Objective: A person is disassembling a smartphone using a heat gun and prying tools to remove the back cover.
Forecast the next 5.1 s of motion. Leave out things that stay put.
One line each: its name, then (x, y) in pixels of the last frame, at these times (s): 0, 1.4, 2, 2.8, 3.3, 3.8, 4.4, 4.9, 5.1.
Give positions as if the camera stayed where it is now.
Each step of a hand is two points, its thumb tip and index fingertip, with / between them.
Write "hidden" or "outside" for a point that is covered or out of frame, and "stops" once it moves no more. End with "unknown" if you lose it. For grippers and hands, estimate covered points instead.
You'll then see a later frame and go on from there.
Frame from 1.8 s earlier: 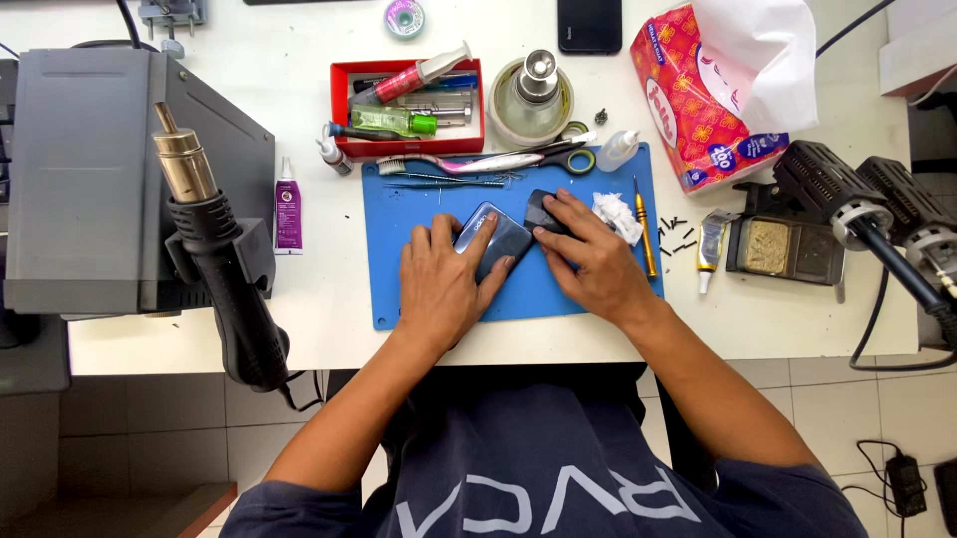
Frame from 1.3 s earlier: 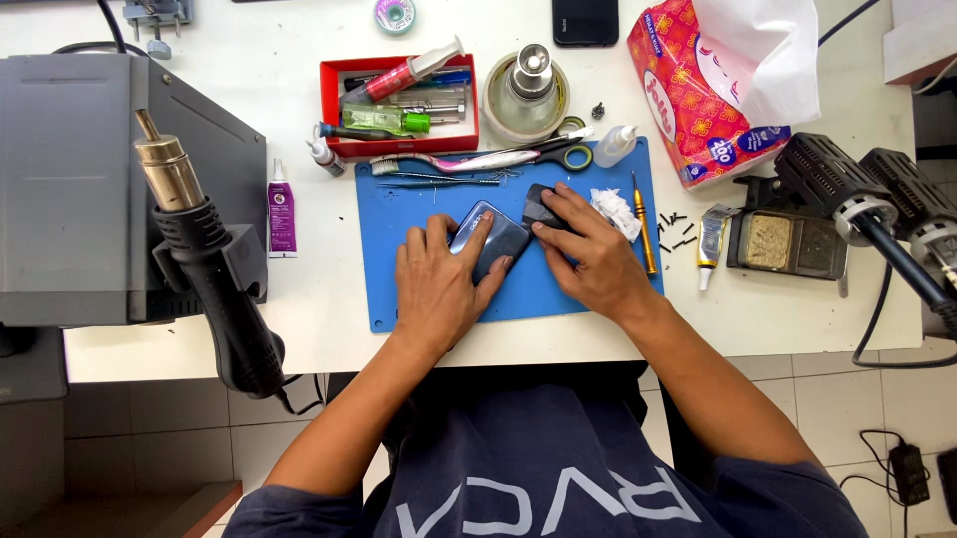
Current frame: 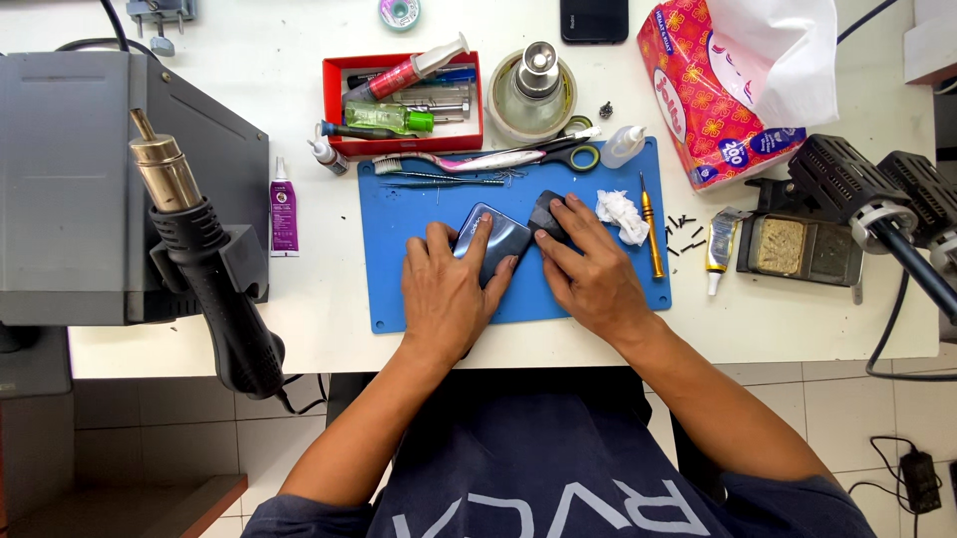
small translucent squeeze bottle: (622, 146) (622, 146) (622, 146) (615, 215) (596, 229) (575, 249) (550, 264) (572, 265) (579, 267)
left hand: (512, 260)/(486, 220) (516, 253)/(480, 219) (517, 255)/(478, 218) (516, 254)/(478, 219) (519, 254)/(498, 239) (518, 248)/(508, 222) (506, 266)/(513, 266) (500, 274)/(501, 277) (513, 281)/(509, 284)
right hand: (544, 249)/(532, 235) (540, 252)/(532, 238) (554, 247)/(549, 234) (599, 226)/(618, 197) (584, 242)/(603, 214) (565, 256)/(571, 223) (549, 275)/(544, 248) (558, 278)/(563, 246) (561, 277)/(572, 244)

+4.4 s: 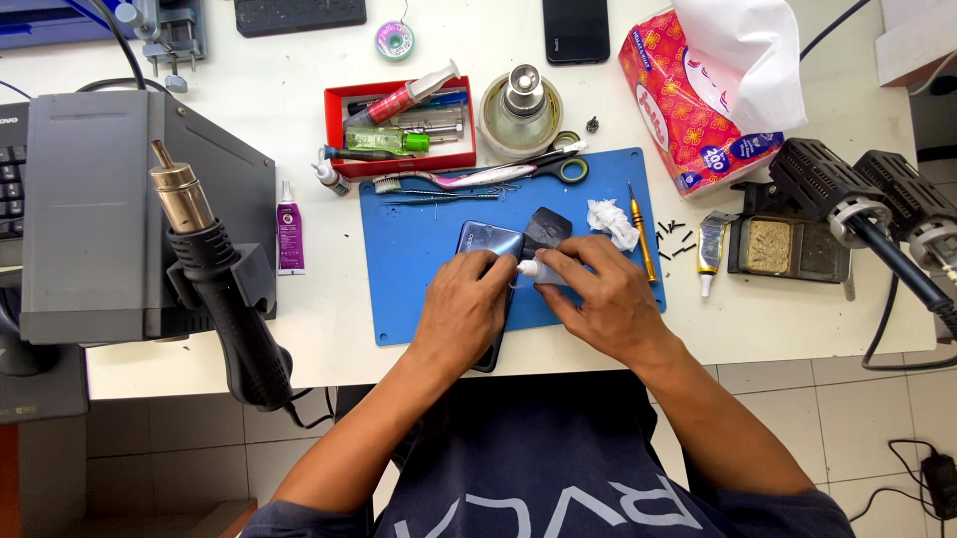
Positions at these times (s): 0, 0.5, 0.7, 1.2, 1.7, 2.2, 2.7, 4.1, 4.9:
small translucent squeeze bottle: (546, 271) (568, 271) (574, 272) (559, 276) (555, 274) (549, 277) (549, 282) (618, 149) (611, 157)
left hand: (504, 275)/(511, 274) (499, 283)/(500, 286) (511, 289)/(507, 292) (514, 292)/(506, 299) (515, 289)/(508, 292) (507, 283)/(509, 283) (509, 283)/(511, 284) (490, 292)/(510, 277) (488, 290)/(508, 274)
right hand: (546, 282)/(539, 256) (555, 284)/(558, 253) (558, 283)/(566, 251) (541, 279)/(557, 258) (536, 277)/(554, 257) (547, 286)/(541, 254) (546, 291)/(539, 265) (602, 162)/(627, 139) (550, 240)/(580, 199)

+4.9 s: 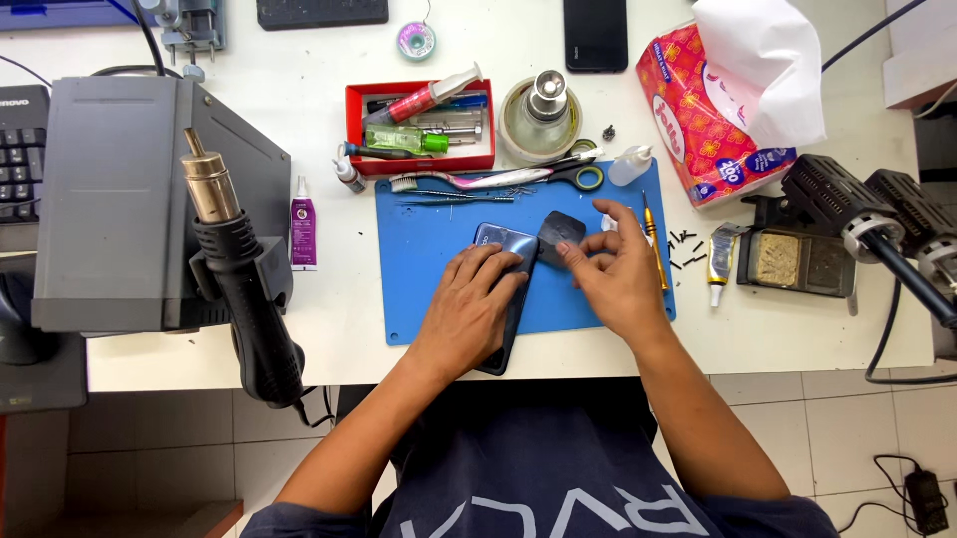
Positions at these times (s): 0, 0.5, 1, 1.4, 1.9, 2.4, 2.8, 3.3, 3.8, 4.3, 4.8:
right hand: (566, 245)/(597, 205) (555, 253)/(569, 215) (558, 255)/(571, 218) (555, 265)/(571, 230) (556, 253)/(573, 220) (541, 245)/(565, 206) (538, 243)/(563, 207) (535, 241)/(559, 207) (535, 252)/(557, 218) (537, 257)/(556, 222) (543, 265)/(558, 228)

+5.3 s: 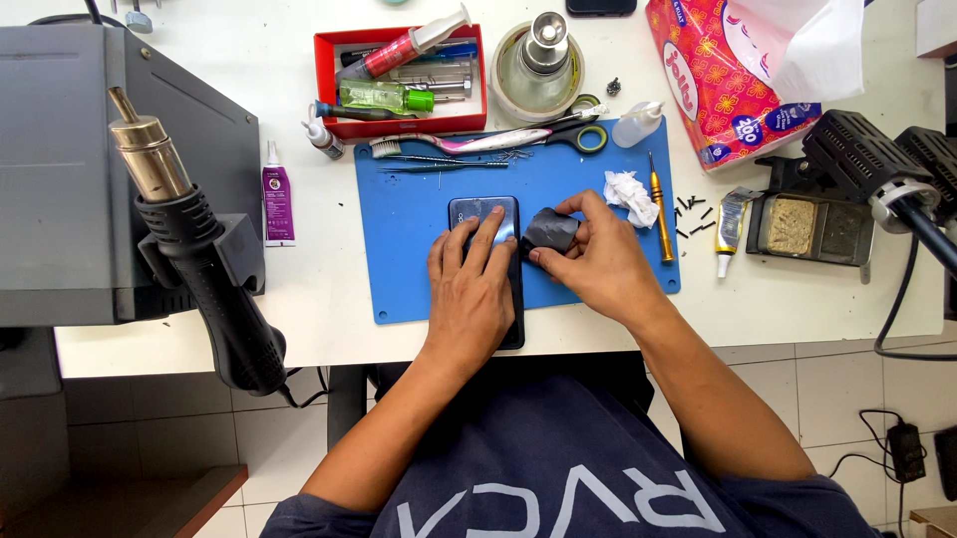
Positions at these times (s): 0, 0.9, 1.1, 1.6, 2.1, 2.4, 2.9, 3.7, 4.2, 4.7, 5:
dark flexible prying card: (549, 235) (548, 231) (548, 222) (549, 261) (544, 241) (542, 231) (541, 233) (532, 212) (531, 207) (540, 215) (552, 223)
left hand: (496, 269)/(513, 244) (498, 263)/(512, 242) (500, 263)/(511, 242) (499, 262)/(510, 243) (494, 248)/(498, 232) (488, 247)/(486, 225) (472, 336)/(493, 236) (514, 323)/(495, 239) stops
right hand: (542, 255)/(556, 214) (540, 251)/(554, 214) (539, 240)/(553, 204) (543, 284)/(552, 243) (539, 262)/(543, 219) (538, 254)/(538, 208) (537, 256)/(538, 210) (537, 235)/(528, 193) (535, 231)/(526, 188) (542, 235)/(533, 193) (555, 243)/(545, 202)

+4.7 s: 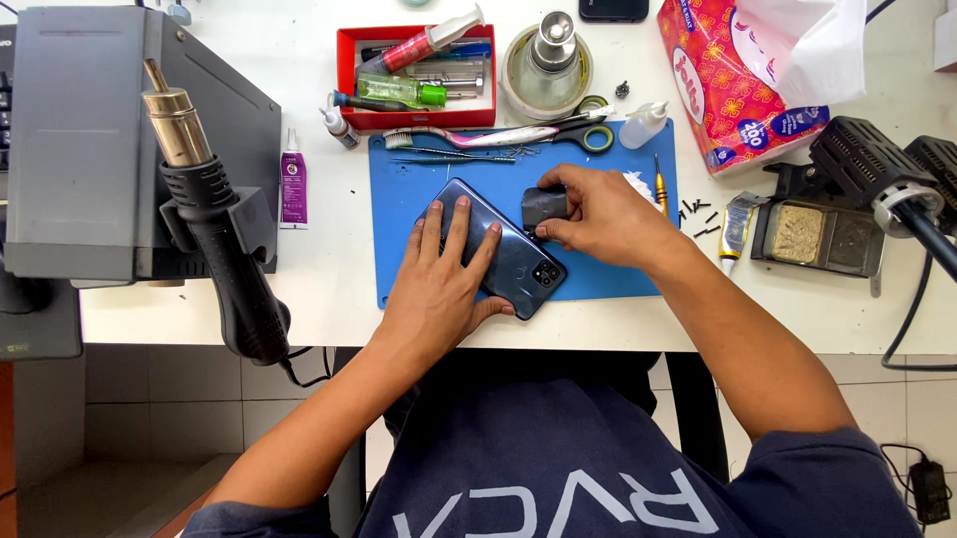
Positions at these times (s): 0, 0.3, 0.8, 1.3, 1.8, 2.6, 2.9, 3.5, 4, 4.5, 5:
dark flexible prying card: (544, 209) (556, 218) (545, 205) (564, 222) (578, 231) (551, 210) (580, 227) (588, 204) (590, 207) (587, 204) (591, 237)
right hand: (546, 228)/(539, 187) (557, 236)/(550, 197) (550, 230)/(545, 190) (567, 241)/(560, 198) (576, 254)/(574, 212) (551, 232)/(548, 190) (578, 251)/(579, 207) (582, 223)/(594, 186) (581, 227)/(596, 191) (578, 229)/(593, 194) (582, 258)/(596, 220)

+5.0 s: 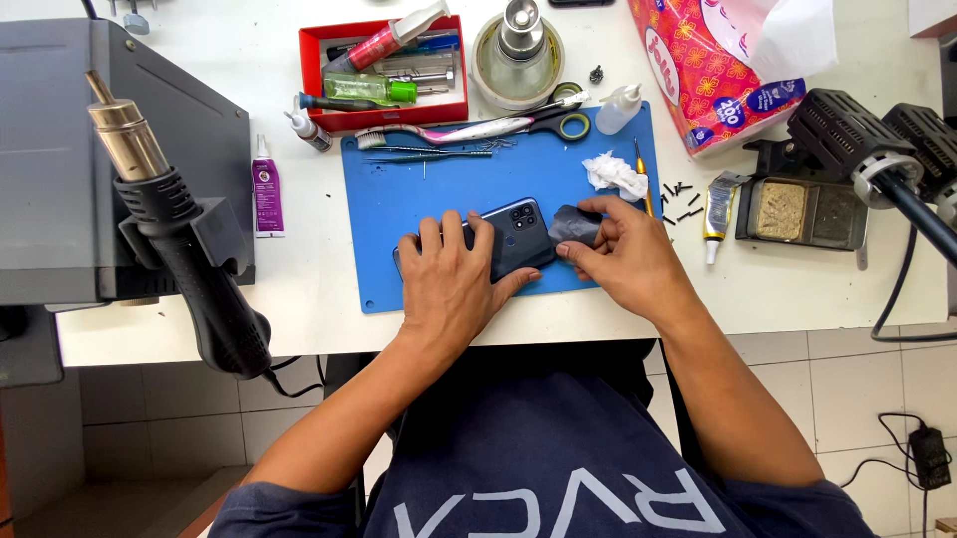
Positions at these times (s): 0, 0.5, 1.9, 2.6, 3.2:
dark flexible prying card: (574, 229) (568, 208) (553, 215) stops
left hand: (532, 274)/(475, 223) (504, 282)/(468, 220) (502, 277)/(446, 229) (503, 284)/(451, 235) (491, 275)/(448, 236)
right hand: (567, 251)/(578, 211) (562, 231)/(572, 191) (539, 233)/(557, 195) (545, 236)/(563, 198) (548, 236)/(567, 196)

